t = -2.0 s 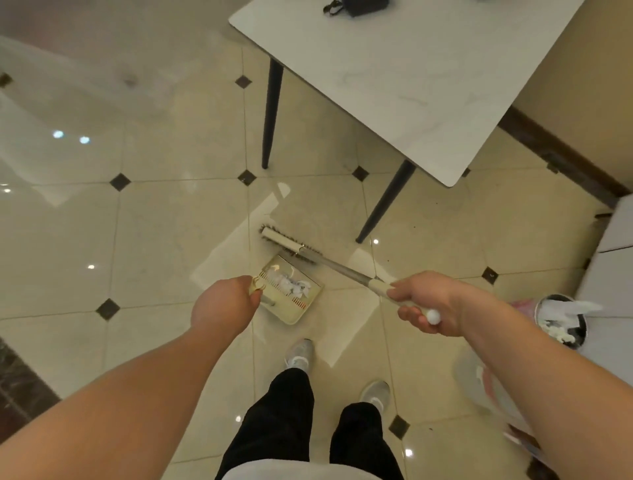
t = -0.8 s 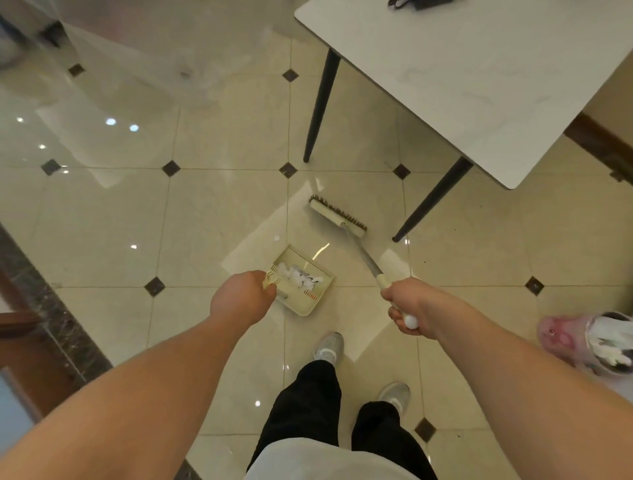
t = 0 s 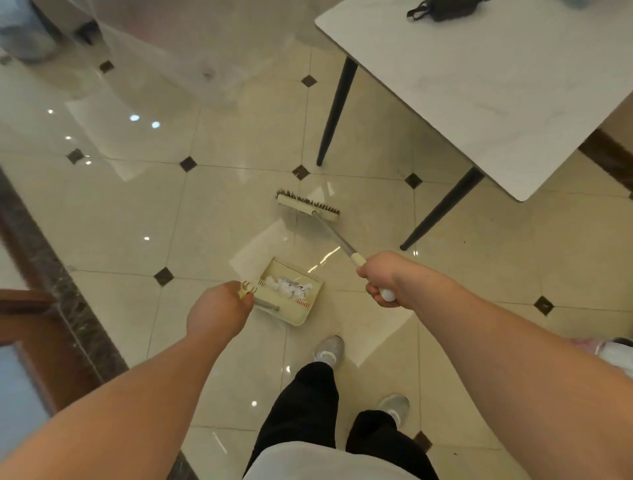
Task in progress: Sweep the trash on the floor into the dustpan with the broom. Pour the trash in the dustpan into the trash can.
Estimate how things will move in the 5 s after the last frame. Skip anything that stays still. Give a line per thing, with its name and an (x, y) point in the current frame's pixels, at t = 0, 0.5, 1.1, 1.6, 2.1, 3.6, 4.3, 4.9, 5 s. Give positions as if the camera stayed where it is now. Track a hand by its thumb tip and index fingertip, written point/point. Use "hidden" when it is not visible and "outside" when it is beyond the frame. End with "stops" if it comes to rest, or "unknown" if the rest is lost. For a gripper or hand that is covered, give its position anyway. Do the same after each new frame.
cream broom with metal shaft: (338, 238) (328, 274) (516, 354) (589, 461) outside outside outside outside outside
cream long-handled dustpan: (287, 292) (266, 294) (375, 312) (505, 385) (555, 405) (543, 440) outside outside outside
pile of white paper scraps: (291, 287) (269, 292) (376, 307) (504, 382) (552, 404) (534, 436) outside outside outside
left hand: (243, 291)/(241, 301) (228, 294)/(227, 299) (357, 290)/(346, 290) (485, 355)/(474, 346) (538, 369)/(523, 366) (554, 411)/(541, 393) outside outside outside
right hand: (363, 274)/(362, 280) (391, 290)/(395, 297) (550, 415)/(543, 416) outside outside outside outside outside outside

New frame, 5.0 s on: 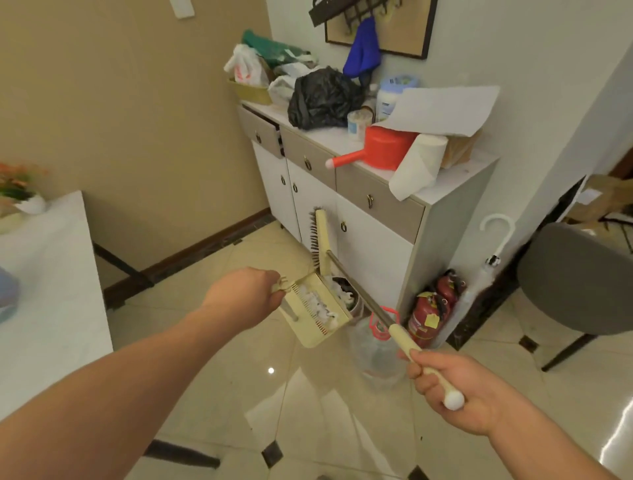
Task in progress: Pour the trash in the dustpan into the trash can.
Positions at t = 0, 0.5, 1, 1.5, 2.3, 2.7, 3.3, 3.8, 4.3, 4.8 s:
cream broom with metal shaft: (364, 297) (401, 278) (442, 275) (448, 283) (428, 297) (423, 293) (421, 291) (421, 300) (428, 292) (429, 288)
cream long-handled dustpan: (313, 311) (352, 272) (378, 249) (383, 259) (382, 245) (376, 245) (376, 243) (374, 241) (375, 248) (385, 245)
pile of white paper scraps: (318, 307) (361, 274) (389, 262) (400, 270) (342, 300) stops
left hand: (283, 287)/(273, 283) (340, 278)/(330, 272) (363, 279)/(364, 268) (375, 280)/(368, 271) (377, 268)/(370, 260) (377, 266)/(369, 257) (377, 259)/(367, 252) (371, 259)/(362, 251) (369, 260)/(358, 253) (374, 258)/(364, 251)
right hand: (406, 357)/(392, 352) (436, 345)/(441, 353) (483, 347)/(492, 357) (484, 355)/(492, 366) (460, 360)/(464, 370) (457, 352)/(451, 357) (452, 346)/(452, 352) (454, 357)/(459, 363) (459, 351)/(462, 357) (458, 354)/(461, 363)

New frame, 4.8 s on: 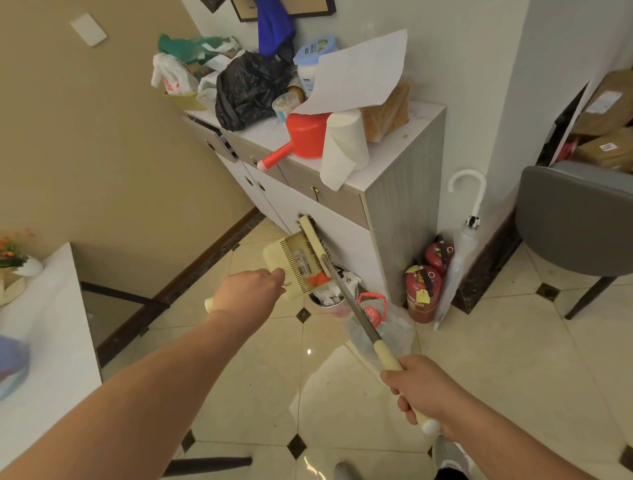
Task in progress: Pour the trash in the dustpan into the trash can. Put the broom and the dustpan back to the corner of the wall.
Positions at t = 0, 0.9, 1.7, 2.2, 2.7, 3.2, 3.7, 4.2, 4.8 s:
cream broom with metal shaft: (352, 303) (342, 314) (309, 309) (247, 312) (178, 279) (156, 264) (148, 207) (127, 191) (88, 201)
cream long-handled dustpan: (295, 266) (284, 266) (230, 326) (207, 338) (188, 335) (179, 312) (176, 256) (167, 242) (120, 248)
left hand: (282, 285)/(272, 279) (281, 280)/(270, 275) (214, 313)/(204, 316) (192, 322)/(187, 324) (176, 313)/(171, 317) (162, 293)/(157, 300) (160, 235)/(156, 238) (141, 215)/(144, 216) (117, 219)/(117, 222)
right hand: (386, 377)/(390, 386) (383, 381)/(388, 389) (344, 370)/(348, 376) (269, 361)/(269, 366) (198, 323)/(198, 327) (171, 282)/(171, 277) (145, 210)/(145, 212) (123, 189)/(126, 193) (84, 202)/(85, 203)

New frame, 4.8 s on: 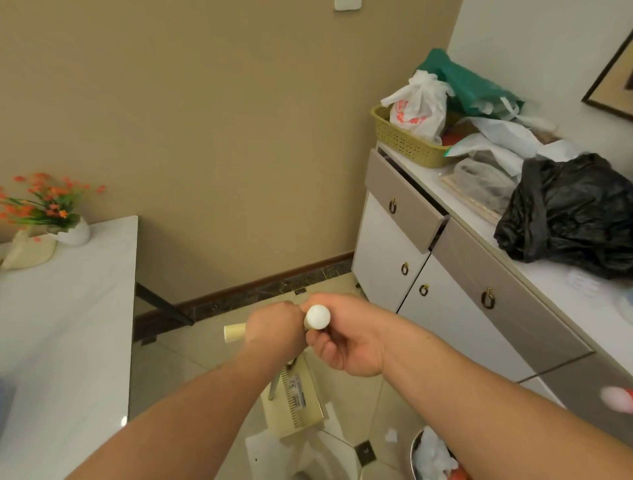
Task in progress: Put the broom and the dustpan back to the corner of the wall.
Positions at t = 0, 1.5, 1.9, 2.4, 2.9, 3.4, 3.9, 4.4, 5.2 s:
cream broom with metal shaft: (311, 322) (280, 194) (289, 210) (296, 221) (287, 220) (292, 208) (305, 189) (302, 187) (333, 190)
cream long-handled dustpan: (291, 398) (269, 205) (293, 197) (300, 210) (294, 214) (291, 204) (286, 191) (288, 191) (311, 191)
left hand: (297, 323)/(296, 330) (285, 226)/(287, 212) (294, 211)/(293, 202) (285, 220)/(291, 220) (280, 224)/(286, 225) (287, 216)/(286, 215) (276, 193)/(279, 187) (272, 206)/(272, 207) (298, 197)/(299, 199)
right hand: (300, 317)/(305, 326) (281, 192)/(272, 199) (298, 208)/(294, 215) (293, 218)/(288, 220) (291, 213)/(283, 218) (289, 205)/(286, 206) (304, 188)/(297, 187) (305, 182)/(299, 185) (333, 171)/(339, 180)

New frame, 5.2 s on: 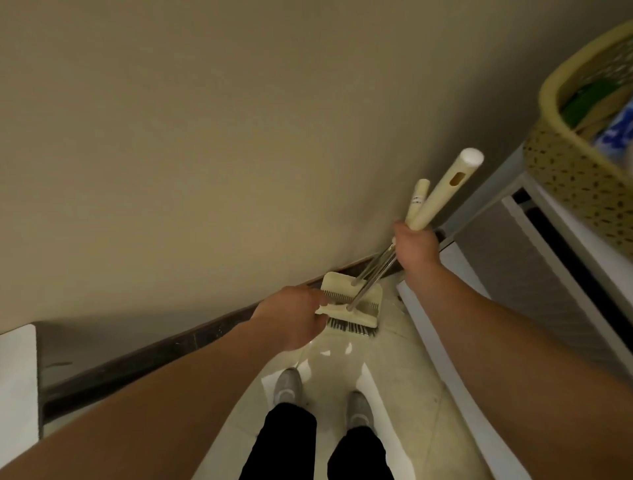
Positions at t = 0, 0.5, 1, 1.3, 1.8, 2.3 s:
cream broom with metal shaft: (394, 255) (416, 256) (415, 242) (417, 237) (409, 222) (427, 217)
cream long-handled dustpan: (353, 297) (377, 288) (377, 288) (377, 288) (370, 254) (382, 248)
left hand: (327, 312)/(328, 300) (346, 299)/(345, 291) (369, 279)/(365, 254) (400, 254)/(387, 214) (413, 240)/(414, 216) (424, 224)/(420, 217)
right hand: (396, 218)/(406, 225) (410, 231)/(412, 247) (408, 207)/(411, 227) (409, 206)/(413, 217) (406, 194)/(418, 206) (410, 197)/(429, 207)

